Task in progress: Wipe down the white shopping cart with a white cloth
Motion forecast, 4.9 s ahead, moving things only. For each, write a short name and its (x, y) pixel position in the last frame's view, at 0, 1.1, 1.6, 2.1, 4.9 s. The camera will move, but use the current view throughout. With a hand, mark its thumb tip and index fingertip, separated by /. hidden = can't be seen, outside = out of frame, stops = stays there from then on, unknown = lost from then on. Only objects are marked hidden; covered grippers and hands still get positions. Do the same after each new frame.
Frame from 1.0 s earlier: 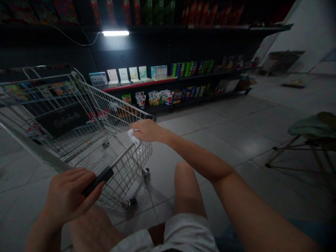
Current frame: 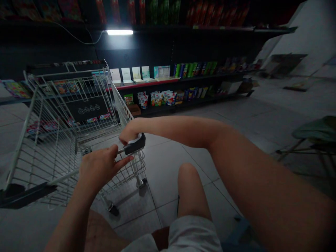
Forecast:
white wire shopping cart: (89, 137) (100, 130) (98, 131) (93, 137) (103, 128)
white cloth: (134, 139) (133, 125) (128, 142) (119, 115) (132, 175)
left hand: (132, 156)/(115, 158) (129, 154)/(124, 151) (125, 162)/(117, 159) (114, 186)/(97, 182) (114, 173)/(102, 179)
right hand: (126, 144)/(126, 142) (134, 121)/(132, 119) (126, 147)/(124, 143) (119, 113)/(119, 111) (135, 163)/(132, 163)

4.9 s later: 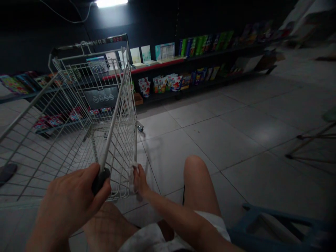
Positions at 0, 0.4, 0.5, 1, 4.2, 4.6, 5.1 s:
white wire shopping cart: (89, 126) (88, 126) (88, 127) (82, 131) (143, 124) (138, 125) (141, 121)
white cloth: (133, 172) (129, 159) (128, 173) (109, 102) (97, 194) (80, 192) (90, 120)
left hand: (107, 179)/(93, 186) (108, 177)/(96, 183) (107, 177)/(95, 183) (107, 177)/(97, 181) (78, 153)/(73, 163) (79, 152)/(73, 163) (79, 154)/(70, 165)
right hand: (136, 159)/(133, 159) (129, 161)/(126, 155) (129, 174)/(126, 167) (105, 104)/(106, 100) (94, 195)/(96, 196) (83, 196)/(85, 195) (80, 137)/(82, 133)

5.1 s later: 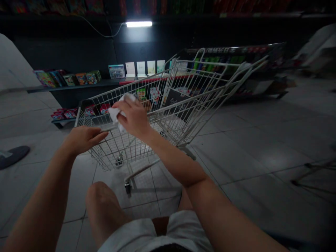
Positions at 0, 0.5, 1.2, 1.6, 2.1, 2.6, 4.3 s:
white wire shopping cart: (155, 119) (157, 118) (159, 117) (158, 117) (159, 117) (159, 117) (146, 116)
white cloth: (120, 111) (191, 94) (220, 80) (174, 124) (174, 112) (196, 117) (284, 50)
right hand: (112, 121)/(111, 120) (188, 89)/(189, 94) (218, 82)/(216, 80) (173, 125)/(173, 122) (168, 118)/(165, 111) (192, 117)/(191, 112) (289, 48)/(297, 40)

